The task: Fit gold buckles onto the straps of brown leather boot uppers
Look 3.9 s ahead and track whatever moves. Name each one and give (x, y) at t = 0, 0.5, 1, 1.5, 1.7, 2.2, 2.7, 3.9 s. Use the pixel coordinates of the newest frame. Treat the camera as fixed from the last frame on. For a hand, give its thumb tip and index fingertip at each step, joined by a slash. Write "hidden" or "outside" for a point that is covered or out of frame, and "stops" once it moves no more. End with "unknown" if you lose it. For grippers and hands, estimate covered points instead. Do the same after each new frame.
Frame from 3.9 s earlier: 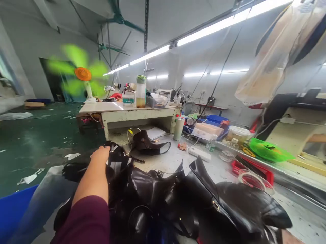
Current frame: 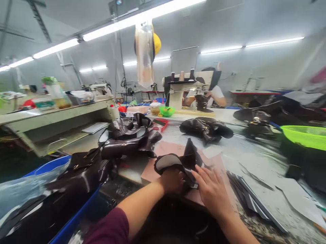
white reinforcement sheet: hidden (212, 146) (212, 146) (213, 145) (212, 142) (245, 164) (226, 178) (180, 179)
left hand: (186, 184)/(187, 177) (192, 163)/(194, 156) (200, 181)/(202, 174) (201, 186)/(200, 174) (201, 184)/(200, 177) (201, 183)/(201, 173) (203, 186)/(204, 175) (203, 210)/(200, 188)
right hand: (202, 183)/(191, 171) (204, 176)/(196, 160) (216, 182)/(208, 171) (215, 141)/(217, 139) (216, 136)/(219, 136) (248, 168)/(249, 172) (233, 173)/(231, 172) (193, 177)/(188, 174)

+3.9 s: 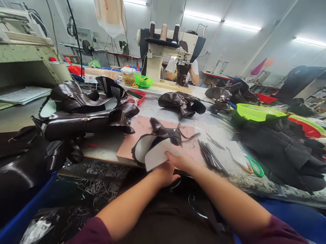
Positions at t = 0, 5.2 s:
brown leather boot upper: (160, 138) (175, 131)
left hand: (178, 176)/(176, 159) (169, 127)/(176, 132)
right hand: (172, 151)/(167, 149) (186, 150)/(185, 141)

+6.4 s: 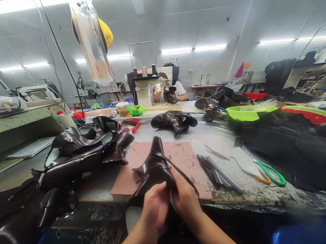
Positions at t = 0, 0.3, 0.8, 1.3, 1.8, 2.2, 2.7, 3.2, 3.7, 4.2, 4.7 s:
brown leather boot upper: (155, 171) (156, 170) (166, 188) (166, 188) (166, 188) (166, 188) (166, 188) (158, 211) (158, 216) (158, 215) (160, 214)
black adhesive strip: hidden hidden hidden (212, 156) (192, 203) (181, 207) (140, 218) (124, 208) hidden hidden hidden
left hand: (166, 181)/(169, 173) (164, 176)/(168, 170) (165, 198)/(163, 191) (186, 212)/(184, 208) (180, 204)/(180, 202) (180, 206)/(178, 206) (122, 200)/(118, 196) (120, 212)/(117, 208) (127, 214)/(132, 203) (130, 200)/(130, 204) (141, 206)/(141, 205)
right hand: (177, 188)/(168, 166) (174, 188)/(165, 168) (212, 159)/(210, 163) (215, 156)/(211, 155) (183, 197)/(180, 200) (185, 199)/(180, 207) (220, 223)/(211, 232) (164, 214)/(162, 205) (161, 225)/(161, 212) (162, 227)/(164, 222) (168, 222)/(168, 216)

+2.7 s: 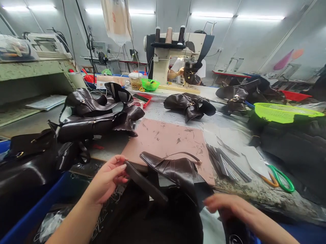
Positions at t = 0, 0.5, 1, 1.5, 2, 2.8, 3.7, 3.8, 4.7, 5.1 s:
brown leather boot upper: (178, 176) (170, 180) (168, 184) (169, 183) (168, 183) (168, 178) (184, 142) (179, 148) (194, 145) (191, 152)
black adhesive strip: (145, 183) (130, 172) hidden hidden hidden hidden hidden hidden hidden hidden
gold buckle: (199, 163) (199, 163) (199, 163) (199, 163) (199, 163) (199, 163) (199, 163) (199, 163) (199, 163) (169, 141)
left hand: (130, 165)/(126, 161) (126, 174)/(123, 170) (133, 177)/(137, 169) (136, 167)/(135, 170) (147, 174)/(146, 173) (173, 189)/(169, 184) (201, 183)/(210, 189) unknown
right hand: (226, 205)/(209, 208) (170, 186)/(168, 177) (166, 194)/(164, 182) (166, 195)/(166, 190) (172, 192)/(170, 188) (175, 193)/(172, 195) (214, 149)/(204, 140) (206, 152)/(204, 146) (242, 150)/(247, 151) (237, 148)/(229, 154)

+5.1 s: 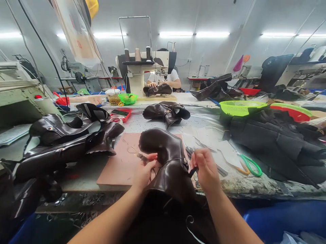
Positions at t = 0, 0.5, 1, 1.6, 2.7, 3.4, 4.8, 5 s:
brown leather boot upper: (168, 163) (146, 166) (138, 171) (139, 178) (137, 177) (144, 182) (146, 179) (146, 180)
gold buckle: (142, 158) (154, 179) (157, 189) (163, 226) (151, 207) (151, 231) (152, 222) (153, 224)
left hand: (157, 159)/(154, 154) (146, 179)/(145, 189) (157, 194)/(156, 193) (155, 218)/(165, 215) (157, 216)/(150, 212) (164, 239)/(167, 226) (160, 210)/(151, 205) (162, 211)/(153, 207)
right hand: (199, 154)/(196, 160) (165, 183)/(160, 183) (160, 191)/(152, 181) (149, 222)/(146, 223) (165, 226)/(153, 212) outside (178, 239)/(168, 243) (178, 242)/(160, 238)

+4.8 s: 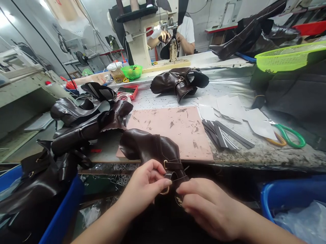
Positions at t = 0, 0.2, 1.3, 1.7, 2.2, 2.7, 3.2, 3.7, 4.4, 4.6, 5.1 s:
gold buckle: (165, 189) (166, 191) (170, 190) (170, 192) (171, 194) (170, 194) (171, 194) (172, 195) (165, 184) (166, 183) (168, 184)
left hand: (172, 180)/(163, 175) (174, 181)/(165, 177) (172, 184)/(171, 176) (170, 186)/(172, 182) (170, 185)/(178, 185) (169, 183)/(176, 183) (173, 185)/(176, 179) (169, 185)/(171, 187) (170, 186)/(173, 178) (170, 190)/(175, 176) (171, 186)/(168, 183)
right hand: (191, 205)/(181, 207) (191, 206)/(173, 202) (177, 182)/(181, 181) (177, 184)/(176, 188) (187, 187)/(184, 190) (185, 199)/(175, 202) (183, 186)/(186, 187) (178, 183)/(178, 189) (180, 191)/(172, 184) (181, 187)/(172, 181) (187, 184)/(174, 177)

